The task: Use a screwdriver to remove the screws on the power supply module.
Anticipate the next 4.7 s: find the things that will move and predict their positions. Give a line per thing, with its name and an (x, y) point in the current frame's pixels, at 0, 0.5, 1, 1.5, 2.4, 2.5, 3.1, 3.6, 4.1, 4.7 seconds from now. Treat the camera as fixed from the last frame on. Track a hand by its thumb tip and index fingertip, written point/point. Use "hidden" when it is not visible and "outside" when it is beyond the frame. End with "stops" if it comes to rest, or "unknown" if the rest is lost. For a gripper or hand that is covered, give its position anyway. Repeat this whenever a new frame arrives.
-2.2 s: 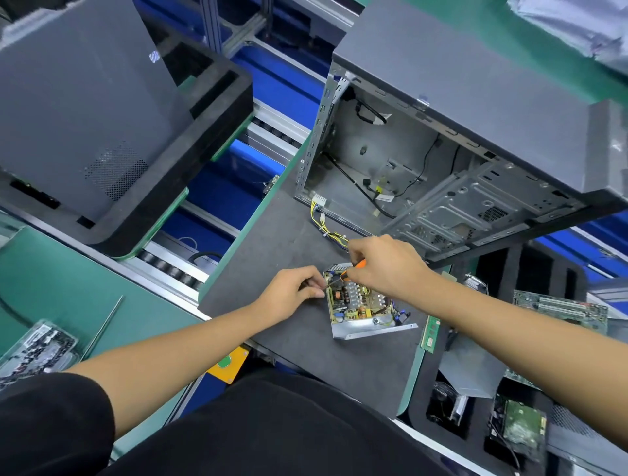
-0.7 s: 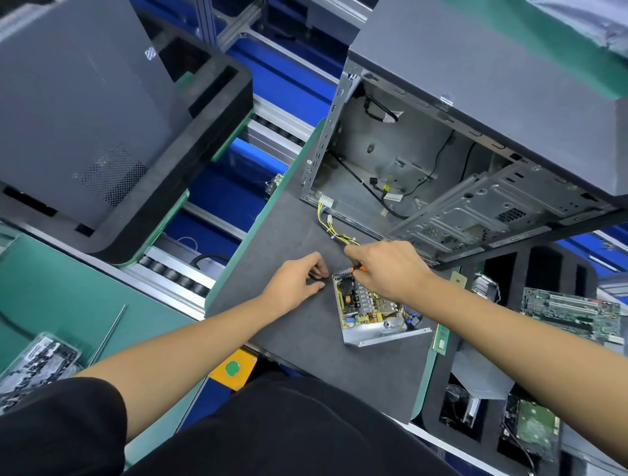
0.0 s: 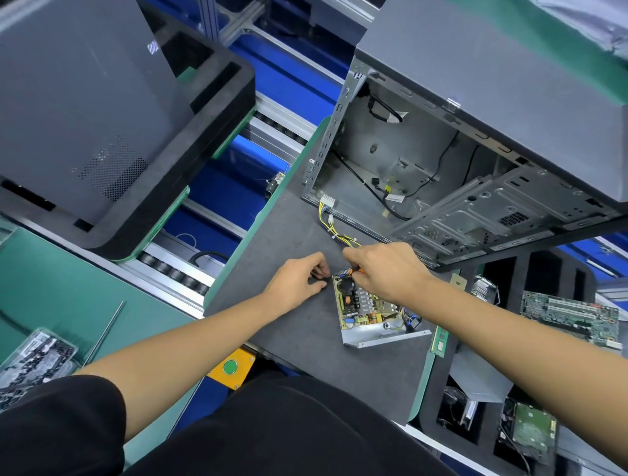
left hand: (322, 286)/(324, 275) (328, 285)/(327, 273) (345, 277)/(344, 267) (345, 277)/(338, 271) (344, 275)/(338, 271) (342, 276)/(336, 271) (347, 280)/(338, 272) (348, 279)/(339, 270) (348, 278)/(341, 271) (349, 277)/(340, 265)
right hand: (358, 268)/(360, 266) (353, 266)/(356, 264) (344, 268)/(352, 259) (343, 264)/(351, 247) (342, 262)/(348, 248) (340, 268)/(338, 245) (348, 265)/(343, 260) (349, 268)/(347, 265) (348, 273)/(340, 257) (354, 264)/(346, 262)

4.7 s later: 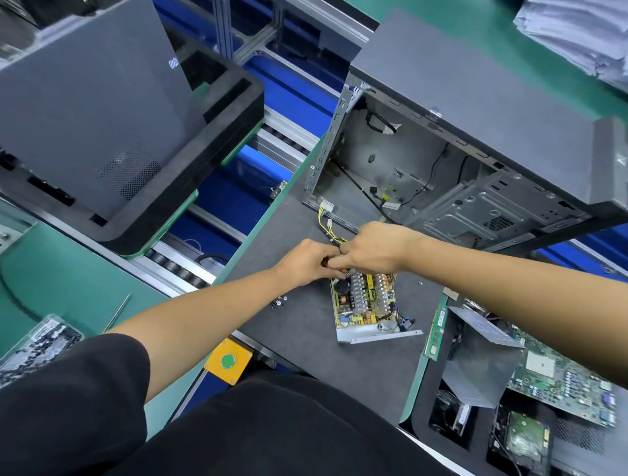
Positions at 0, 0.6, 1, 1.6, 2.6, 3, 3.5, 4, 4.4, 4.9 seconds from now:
left hand: (345, 276)/(336, 265) (343, 277)/(339, 269) (343, 276)/(331, 268) (341, 278)/(333, 270) (339, 276)/(334, 269) (340, 277)/(331, 269) (342, 279)/(339, 267) (340, 278)/(338, 268) (336, 286)/(335, 267) (363, 315)/(370, 303)
right hand: (349, 263)/(341, 260) (347, 269)/(338, 260) (331, 261)/(347, 248) (342, 256)/(346, 249) (338, 264)/(344, 249) (343, 258)/(348, 252) (346, 265)/(333, 257) (352, 264)/(334, 249) (344, 261)/(346, 247) (343, 258)/(349, 249)

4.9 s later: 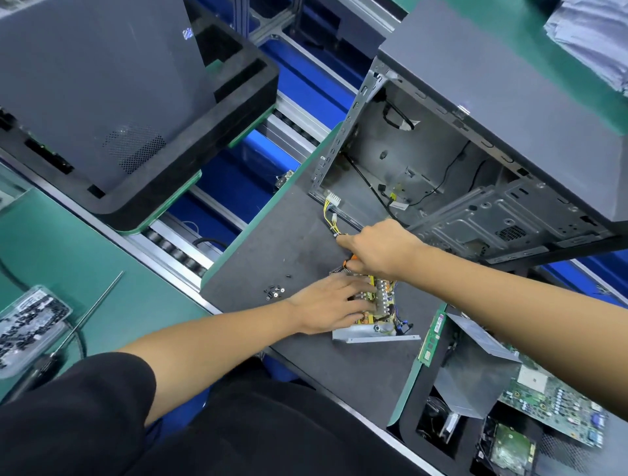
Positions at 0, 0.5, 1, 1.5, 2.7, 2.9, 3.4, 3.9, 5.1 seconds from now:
orange and black screwdriver: (349, 261) (347, 262) (343, 264) (343, 269) (358, 247) (358, 249) (348, 265) (345, 279) (361, 275)
left hand: (362, 314)/(369, 303) (368, 307)/(362, 306) (366, 308)/(361, 307) (364, 308)/(359, 307) (318, 277)/(314, 275) (307, 274)/(302, 274) (303, 280)/(297, 270) (270, 307)/(269, 295) (304, 281)/(304, 281)
right hand: (347, 254)/(354, 246) (345, 258)/(350, 246) (341, 259)/(349, 250) (341, 272)/(352, 260) (366, 247)/(368, 240) (365, 249)/(366, 242) (353, 265)/(356, 258) (351, 284)/(351, 274) (372, 281)/(371, 271)

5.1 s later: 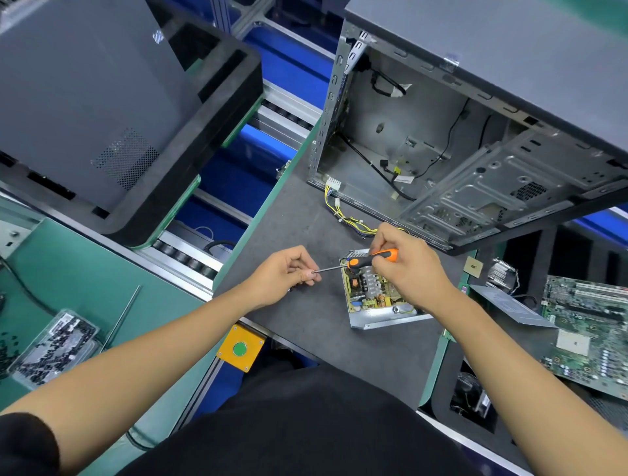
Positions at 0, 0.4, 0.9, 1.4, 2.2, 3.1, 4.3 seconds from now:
orange and black screwdriver: (367, 260) (370, 258) (371, 257) (381, 259) (368, 253) (365, 251) (360, 248)
left hand: (312, 272)/(312, 272) (314, 269)/(316, 270) (318, 267)/(321, 269) (325, 268)/(326, 252) (322, 265)/(323, 252) (366, 269)/(358, 250) (352, 264)/(362, 249)
right hand: (378, 264)/(377, 254) (380, 262)/(379, 253) (381, 261)/(381, 251) (388, 264)/(391, 254) (371, 251)/(377, 247) (367, 247)/(374, 238) (351, 247)/(350, 229)

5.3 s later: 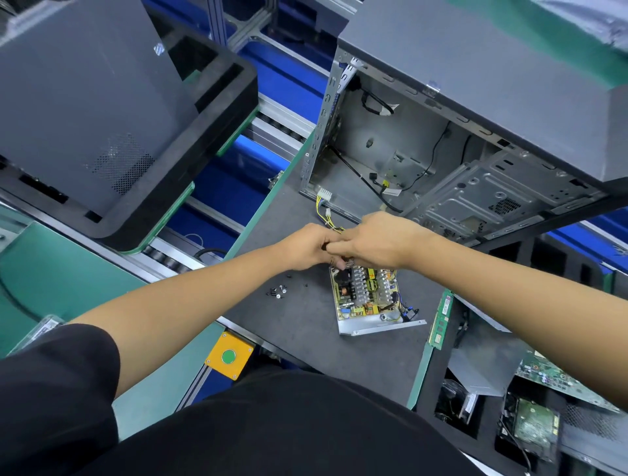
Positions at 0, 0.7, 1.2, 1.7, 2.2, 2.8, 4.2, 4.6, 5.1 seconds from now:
orange and black screwdriver: (348, 259) (348, 250) (347, 255) (345, 256) (345, 260) hidden (348, 254) (372, 257) (374, 278)
left hand: (343, 269)/(345, 259) (345, 269)/(347, 259) (345, 271)/(343, 260) (336, 267)/(345, 264) (340, 266)/(351, 259) (332, 266)/(340, 257) (285, 278)/(282, 277) (316, 285)/(315, 278) (331, 304)/(328, 297)
right hand: (344, 258)/(340, 249) (340, 249)/(341, 232) (343, 257)/(341, 240) (340, 256)/(336, 238) (344, 259)/(332, 249) (335, 256)/(331, 250) (346, 252)/(354, 245) (374, 255)/(377, 249) (375, 276)/(381, 273)

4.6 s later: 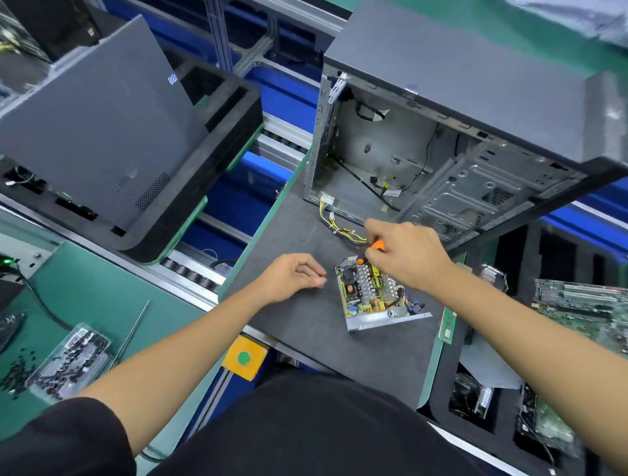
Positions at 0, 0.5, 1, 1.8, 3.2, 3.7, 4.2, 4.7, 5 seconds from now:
orange and black screwdriver: (371, 251) (374, 270) (379, 271) (379, 286) (370, 302) (367, 302) (365, 301) (364, 296) (364, 295)
left hand: (322, 284)/(321, 277) (337, 301)/(334, 294) (342, 301)/(341, 295) (346, 314)/(343, 304) (334, 305)/(342, 297) (336, 304)/(346, 298) (336, 306)/(341, 298) (345, 318)/(343, 305) (344, 315)/(344, 297)
right hand: (372, 249)/(375, 243) (375, 268)/(380, 265) (380, 271)/(384, 268) (381, 285)/(386, 282) (373, 302)/(377, 295) (367, 301)/(369, 296) (364, 299)/(367, 293) (366, 294)/(362, 285) (367, 294)/(368, 288)

